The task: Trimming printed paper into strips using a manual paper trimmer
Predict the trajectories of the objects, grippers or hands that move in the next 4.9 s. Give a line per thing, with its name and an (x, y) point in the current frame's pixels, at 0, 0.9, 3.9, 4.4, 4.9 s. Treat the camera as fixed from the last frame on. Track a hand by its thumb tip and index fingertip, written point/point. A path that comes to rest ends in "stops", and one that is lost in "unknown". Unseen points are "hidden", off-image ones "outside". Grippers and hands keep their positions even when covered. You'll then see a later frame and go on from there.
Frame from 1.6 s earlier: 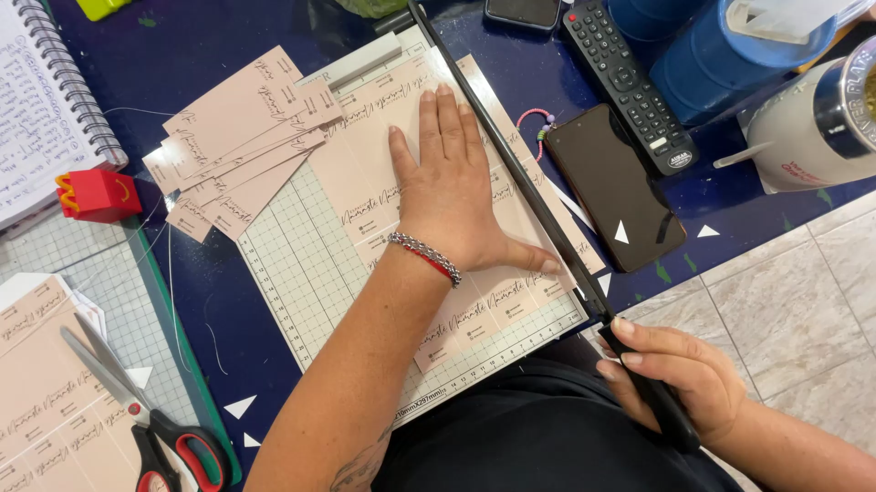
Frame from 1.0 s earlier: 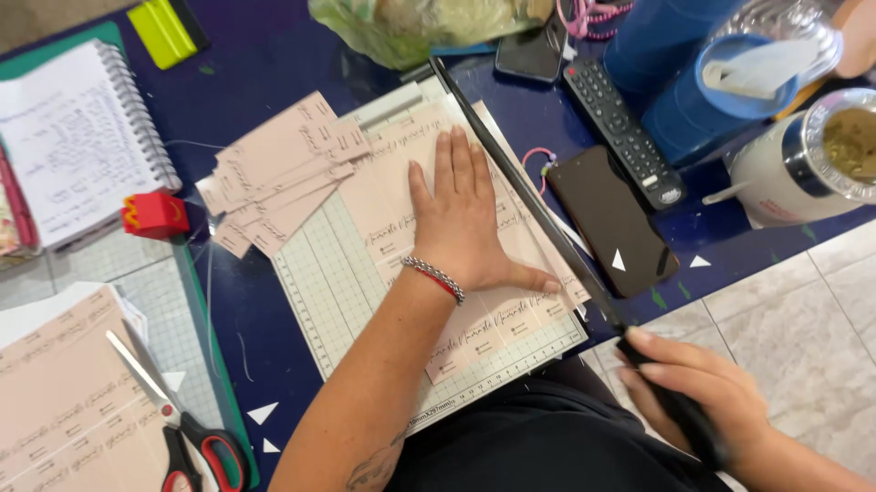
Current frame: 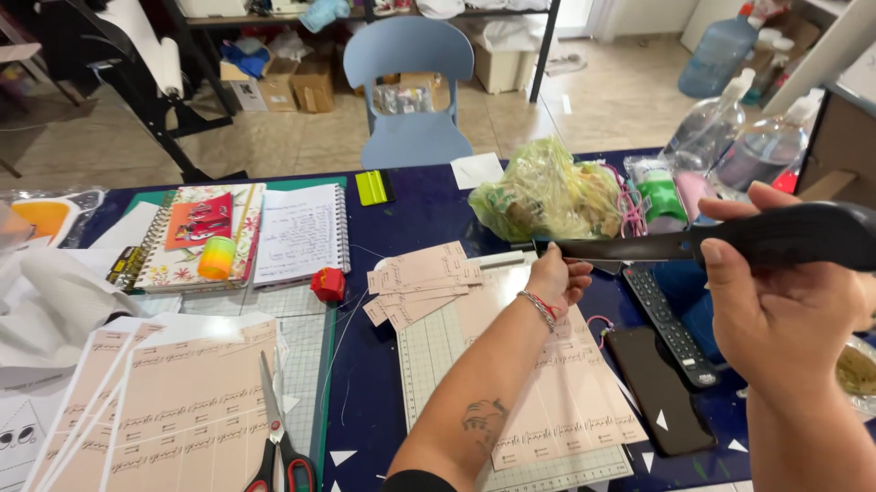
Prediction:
paper trimmer blade arm with black handle: (705, 243) (705, 239) (670, 369) (672, 377) (673, 385)
pink printed paper sheet: (541, 362) (541, 362) (555, 331) stops
left hand: (552, 245)/(580, 261) (250, 362)/(243, 319) (577, 406)/(542, 315) stops
right hand: (713, 241)/(757, 194) (709, 235)/(752, 188) (798, 435)/(726, 398) unknown

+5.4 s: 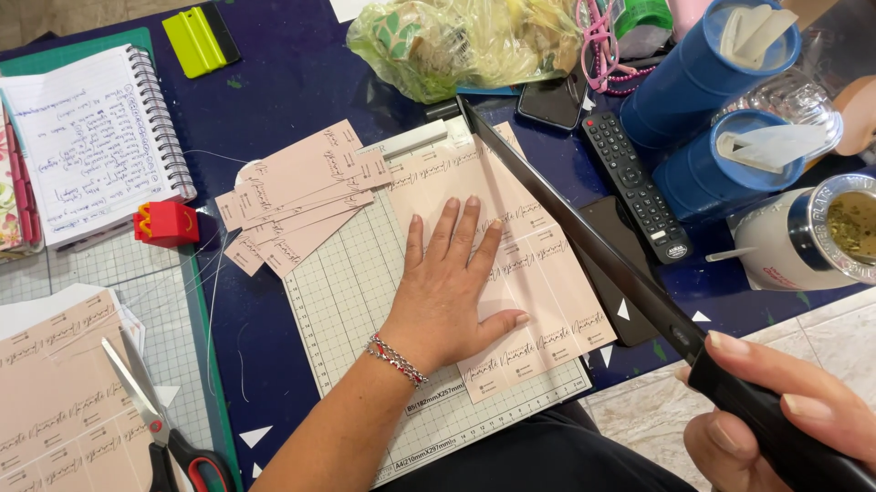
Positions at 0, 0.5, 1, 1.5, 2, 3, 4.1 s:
paper trimmer blade arm with black handle: (650, 301) (629, 314) (572, 313) (562, 304) (676, 291) stops
pink printed paper sheet: (498, 262) (492, 264) (478, 268) (479, 275) stops
left hand: (526, 317)/(500, 220) (543, 331)/(496, 220) stops
right hand: (802, 407)/(711, 342) (688, 433)/(746, 404) (608, 440)/(643, 435) (601, 432)/(624, 427) (755, 364)/(850, 325) (743, 366)/(846, 336) (740, 376)/(832, 343)

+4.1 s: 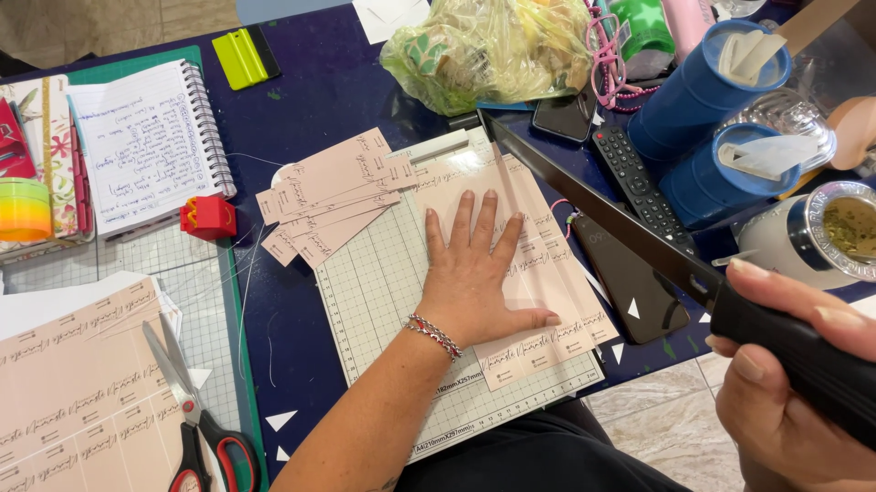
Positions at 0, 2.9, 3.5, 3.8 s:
left hand: (561, 321)/(519, 216) (552, 265)/(501, 155) stops

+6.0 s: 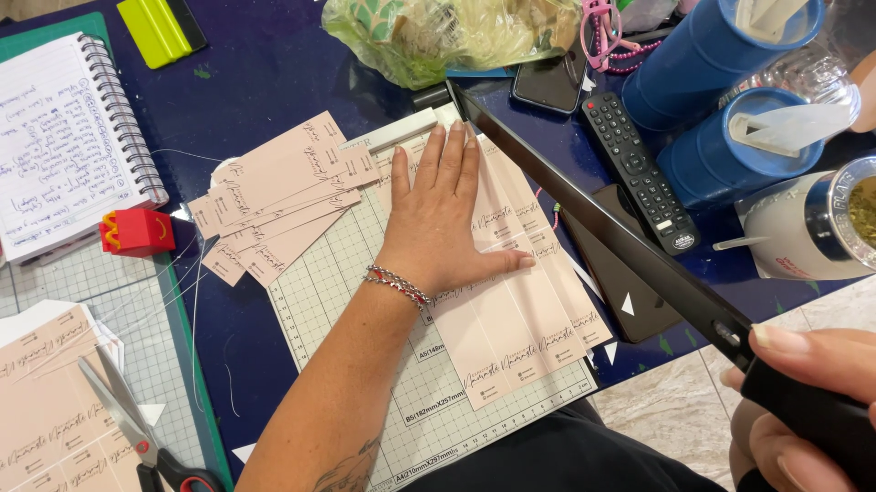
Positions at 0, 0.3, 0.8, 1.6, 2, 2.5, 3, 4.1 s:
paper trimmer blade arm with black handle: (671, 280) (665, 284) (653, 317) (564, 293) (616, 330) (725, 278) (724, 239) (734, 254)
pink printed paper sheet: (483, 262) (484, 266) (480, 270) (482, 273) (487, 275) (490, 282) (474, 283) (474, 283)
thin white paper sliver: hidden hidden hidden hidden hidden hidden (562, 142) (371, 222)
left hand: (533, 262)/(472, 138) (537, 278)/(474, 139) (536, 279)/(474, 140) (536, 285)/(473, 139) (539, 284)/(473, 136) (536, 242)/(487, 138) (560, 141)/(603, 184) (404, 252)/(393, 274)
right hand: (790, 432)/(755, 331) (865, 395)/(736, 341) (733, 483)/(769, 416) (605, 425)/(628, 421) (651, 441)/(693, 434) (786, 360)/outside (822, 304)/outside (797, 321)/outside

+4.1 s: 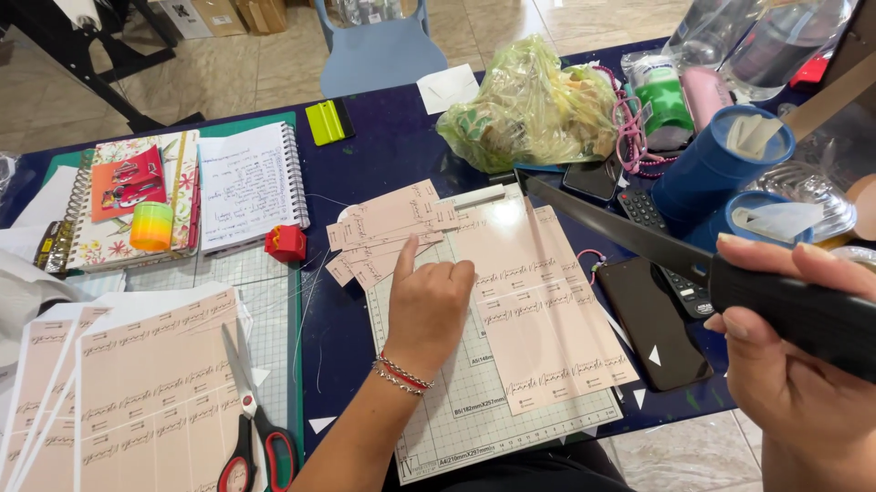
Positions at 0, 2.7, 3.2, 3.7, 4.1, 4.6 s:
paper trimmer blade arm with black handle: (698, 267) hidden hidden (658, 312) stops
pink printed paper sheet: (528, 307) (548, 286) stops
thin white paper sliver: (449, 254) (338, 363) stops
left hand: (471, 275)/(462, 289) (572, 343)/(537, 246) stops

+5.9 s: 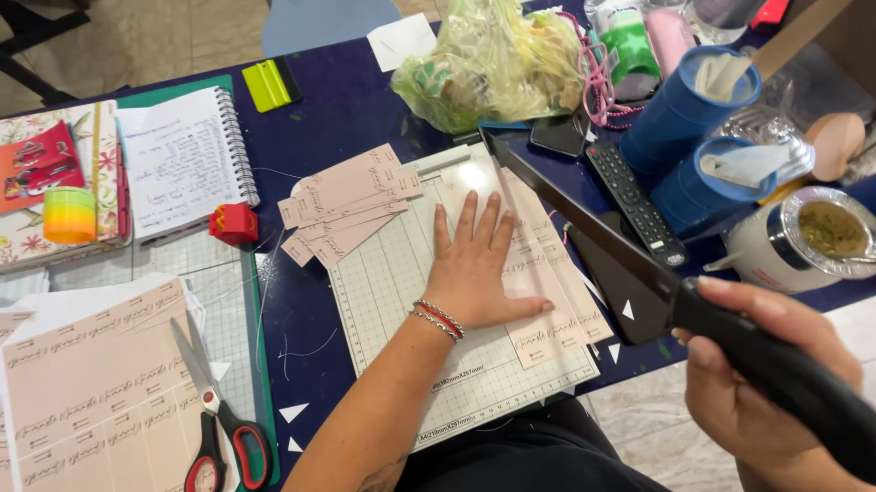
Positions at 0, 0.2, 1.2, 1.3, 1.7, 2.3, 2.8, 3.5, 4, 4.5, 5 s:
paper trimmer blade arm with black handle: (664, 284) (668, 261) (666, 262) (666, 263) (667, 264) (665, 265) (664, 264) (658, 281) (648, 299) (645, 304) (643, 304)
right hand: (701, 346)/(756, 308) (716, 310)/(782, 273) (716, 315)/(784, 280) (717, 315)/(784, 281) (716, 316)/(784, 283) (715, 317)/(783, 286) (718, 316)/(785, 285) (704, 340)/(764, 315) (689, 365)/(733, 342) (684, 376)/(725, 353) (684, 375)/(723, 351)

